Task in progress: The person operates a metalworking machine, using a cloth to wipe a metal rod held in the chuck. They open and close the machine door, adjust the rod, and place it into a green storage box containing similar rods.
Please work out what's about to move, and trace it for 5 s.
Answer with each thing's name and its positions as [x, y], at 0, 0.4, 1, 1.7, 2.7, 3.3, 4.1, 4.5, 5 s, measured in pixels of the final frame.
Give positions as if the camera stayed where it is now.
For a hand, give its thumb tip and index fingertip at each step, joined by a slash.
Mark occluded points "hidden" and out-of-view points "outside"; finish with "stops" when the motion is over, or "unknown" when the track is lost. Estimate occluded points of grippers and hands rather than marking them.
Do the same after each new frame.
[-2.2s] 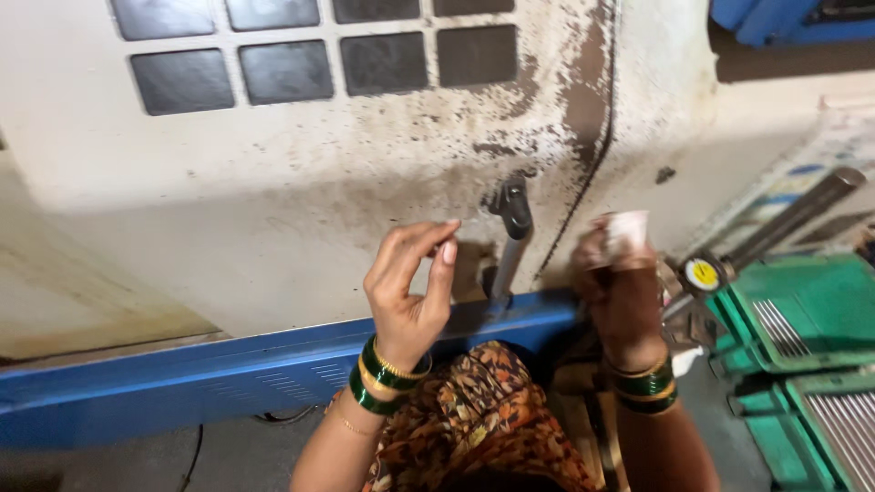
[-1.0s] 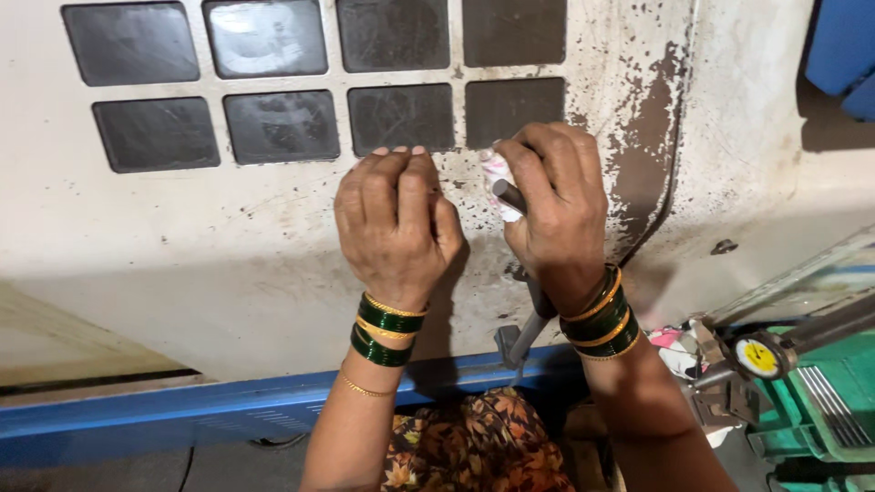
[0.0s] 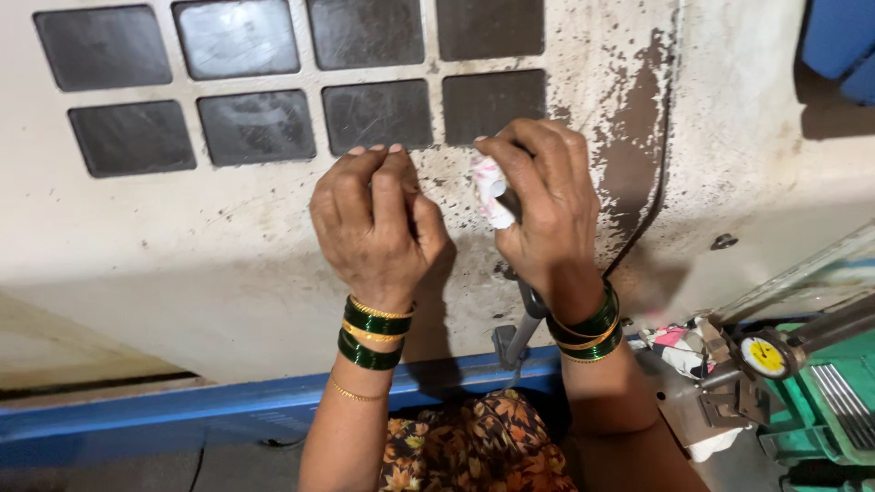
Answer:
right hand: [497, 184]/[487, 144] [479, 174]/[485, 145] [493, 179]/[487, 142] [501, 183]/[489, 143] [486, 175]/[486, 141] [494, 173]/[491, 138] [492, 176]/[491, 141] [483, 174]/[491, 144] [484, 174]/[489, 144]

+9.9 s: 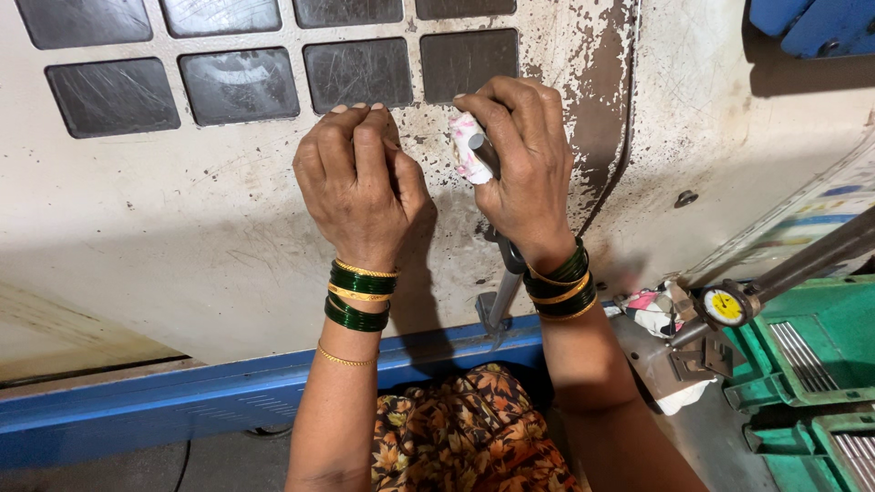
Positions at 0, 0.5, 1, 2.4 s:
left hand: [392, 147]/[380, 112] [391, 146]/[379, 111] [391, 146]/[379, 111] [390, 131]/[376, 91]

